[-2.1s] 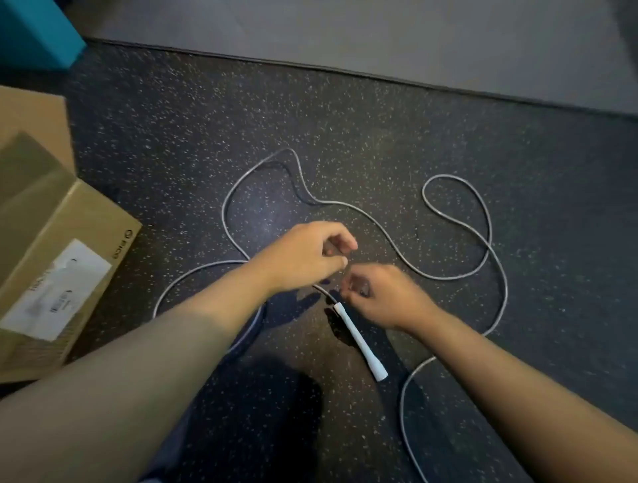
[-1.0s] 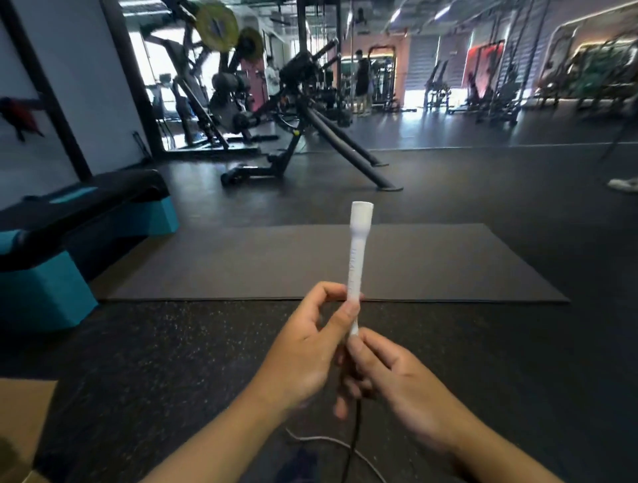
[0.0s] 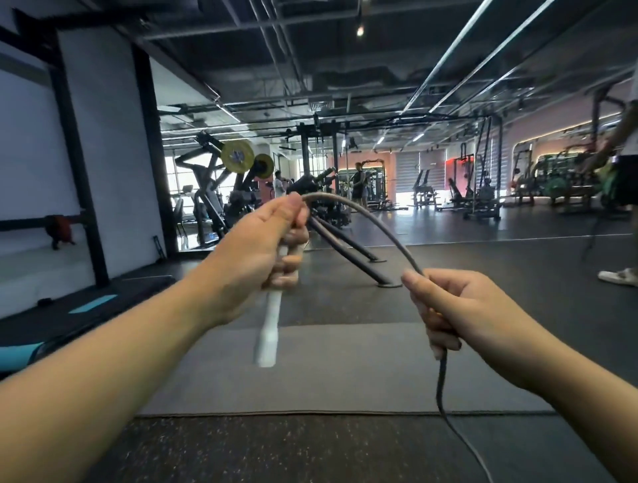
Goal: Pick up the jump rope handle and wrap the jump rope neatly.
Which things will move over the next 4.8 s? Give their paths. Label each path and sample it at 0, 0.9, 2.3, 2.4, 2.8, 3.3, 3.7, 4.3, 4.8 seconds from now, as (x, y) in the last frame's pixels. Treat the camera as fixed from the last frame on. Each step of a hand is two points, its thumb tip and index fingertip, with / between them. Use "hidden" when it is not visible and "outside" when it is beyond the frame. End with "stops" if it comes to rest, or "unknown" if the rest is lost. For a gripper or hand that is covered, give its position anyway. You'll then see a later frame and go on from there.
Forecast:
grey jump rope with white handle: (314, 196) (350, 364) (338, 235) (343, 239) (344, 250) (362, 259) (389, 313) (368, 323) (385, 332)
left hand: (291, 193)/(299, 221) (397, 305)/(358, 324) (329, 260)/(358, 261) (330, 264)/(356, 268) (283, 261)/(307, 270) (332, 292)/(337, 301) (390, 290)/(413, 251) (389, 269)/(380, 300) (356, 281)/(372, 290)
right hand: (404, 275)/(426, 313) (338, 336)/(342, 340) (345, 279)/(345, 281) (362, 271)/(352, 283) (398, 264)/(377, 280) (342, 297)/(334, 312) (359, 331)/(381, 349) (392, 302)/(398, 312) (393, 291)/(388, 309)

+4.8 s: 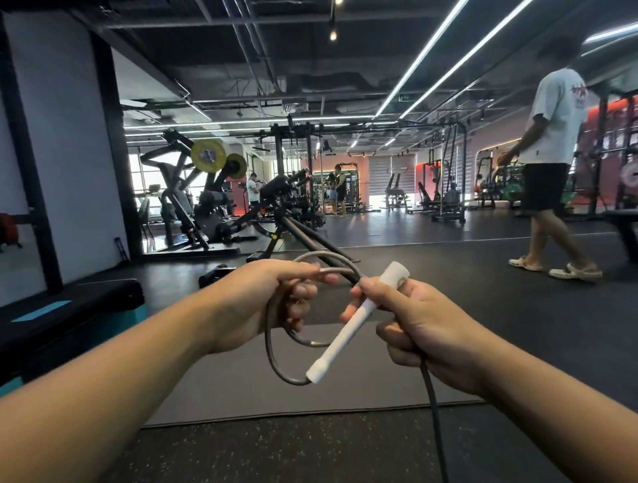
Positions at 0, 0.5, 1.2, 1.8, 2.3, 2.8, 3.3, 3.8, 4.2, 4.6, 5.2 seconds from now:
grey jump rope with white handle: (351, 324) (345, 347) (334, 227) (316, 271) (315, 339) (295, 357) (303, 275) (315, 291) (352, 354) (333, 387) (254, 377)
left hand: (324, 275)/(339, 283) (379, 266)/(339, 308) (271, 224)/(296, 227) (329, 281)/(291, 268) (348, 280)/(345, 312) (343, 248)/(302, 287) (209, 245)/(242, 258) (285, 305)/(306, 320) (326, 299)/(361, 241) (338, 331)/(327, 343) (259, 351)/(243, 350)
right hand: (360, 284)/(356, 302) (321, 306)/(328, 311) (421, 230)/(357, 257) (344, 247)/(349, 288) (325, 292)/(359, 321) (354, 301)/(377, 328) (337, 382)/(333, 363) (302, 298)/(317, 327) (324, 325)/(351, 333) (335, 333)/(353, 349) (424, 345)/(448, 351)

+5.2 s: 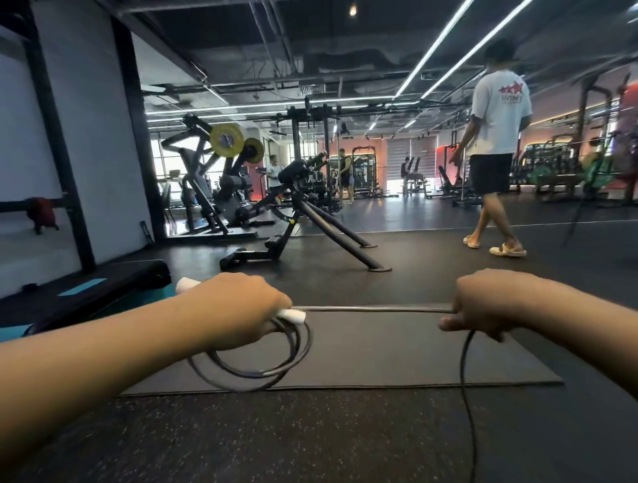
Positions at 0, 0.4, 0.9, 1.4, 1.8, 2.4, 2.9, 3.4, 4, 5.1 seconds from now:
grey jump rope with white handle: (284, 344) (325, 309) (328, 271) (333, 263) (348, 244) (386, 341) (390, 341) (347, 335) (348, 332) (330, 248)
left hand: (289, 320)/(274, 319) (318, 251)/(303, 270) (308, 217)/(305, 238) (292, 246)/(320, 252) (316, 257)/(358, 262) (369, 298)/(421, 242) (359, 277)/(360, 264) (327, 282)/(331, 285) (310, 284)/(318, 291) (315, 244)/(331, 265)
right hand: (444, 321)/(468, 328) (384, 289)/(386, 306) (417, 298)/(394, 297) (354, 303)/(342, 284) (338, 269)/(341, 266) (368, 299)/(384, 310) (361, 313)/(381, 311) (405, 339)/(399, 337) (405, 312)/(400, 311) (353, 288)/(331, 288)

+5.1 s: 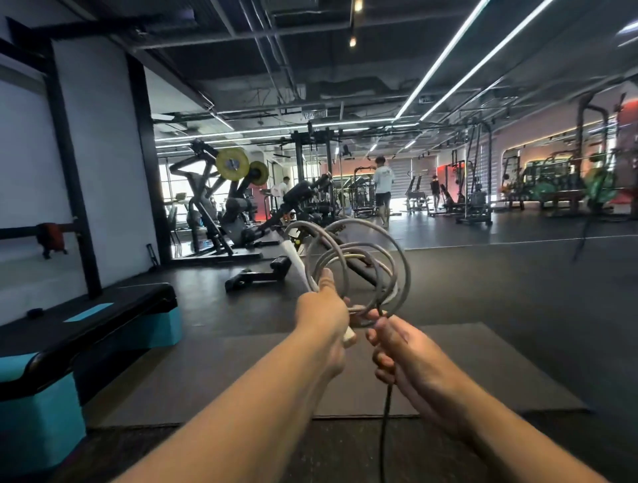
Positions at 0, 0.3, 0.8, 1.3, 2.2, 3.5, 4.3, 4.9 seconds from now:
grey jump rope with white handle: (347, 274) (367, 266) (360, 286) (374, 299) (402, 383) (360, 292) (363, 264) (401, 273)
left hand: (330, 270)/(347, 290) (349, 267)/(374, 283) (366, 292)/(374, 293) (342, 269)/(369, 288) (400, 358)/(401, 353) (343, 264)/(339, 290) (356, 274)/(383, 285) (389, 289)/(436, 297)
right hand: (376, 318)/(349, 316) (352, 310)/(354, 292) (373, 290)/(368, 307) (373, 282)/(366, 301) (405, 366)/(413, 358) (434, 301)/(420, 304) (371, 284)/(359, 284) (396, 289)/(388, 306)

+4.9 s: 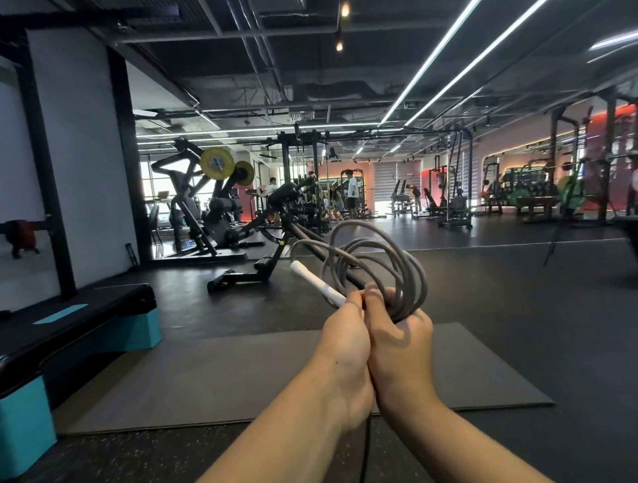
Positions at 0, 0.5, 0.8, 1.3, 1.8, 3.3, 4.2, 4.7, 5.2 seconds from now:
grey jump rope with white handle: (369, 274) (356, 298) (356, 330) (349, 366) (340, 378) (353, 322) (339, 344) (340, 250) (350, 278)
left hand: (357, 289)/(399, 297) (343, 317)/(332, 230) (370, 320)/(376, 286) (358, 334)/(356, 342) (392, 335)/(378, 327) (336, 260)/(299, 220) (375, 236)/(332, 282) (254, 227)/(300, 252) (343, 282)/(300, 286)
right hand: (364, 289)/(356, 305) (360, 301)/(370, 318) (364, 316)/(373, 309) (363, 323)/(367, 285) (351, 303)/(364, 276) (350, 270)/(369, 292) (410, 307)/(447, 329) (373, 362)/(359, 317) (357, 274)/(359, 304)

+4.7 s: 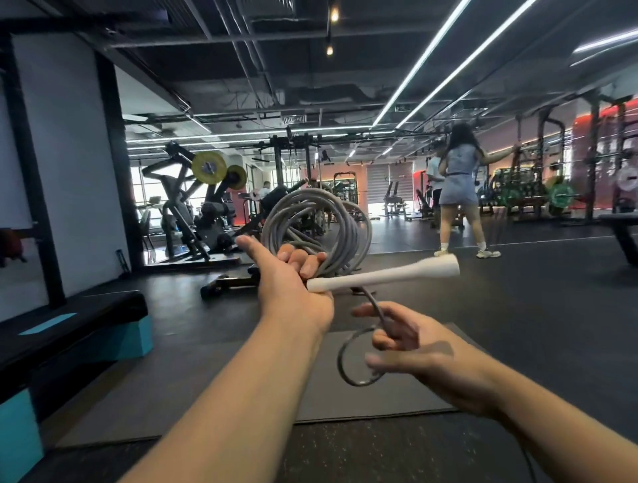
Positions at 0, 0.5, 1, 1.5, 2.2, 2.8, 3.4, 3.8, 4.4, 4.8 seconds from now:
grey jump rope with white handle: (329, 254) (340, 281) (355, 351) (301, 339) (317, 262) (311, 270) (352, 377) (376, 374) (376, 370) (306, 319)
left hand: (242, 232)/(289, 257) (334, 286)/(291, 291) (349, 288)/(366, 258) (300, 293)/(288, 295) (318, 260)/(331, 287) (322, 273)/(348, 285) (341, 338)/(375, 266) (371, 326)/(377, 287) (357, 314)/(361, 300) (291, 288)/(270, 289)
right hand: (365, 367)/(350, 321) (347, 277)/(350, 308) (352, 309)/(352, 307) (381, 298)/(427, 312) (356, 287)/(334, 308) (326, 303)/(321, 295) (341, 339)/(360, 349) (369, 328)/(377, 340) (357, 339)/(375, 346) (381, 273)/(416, 294)

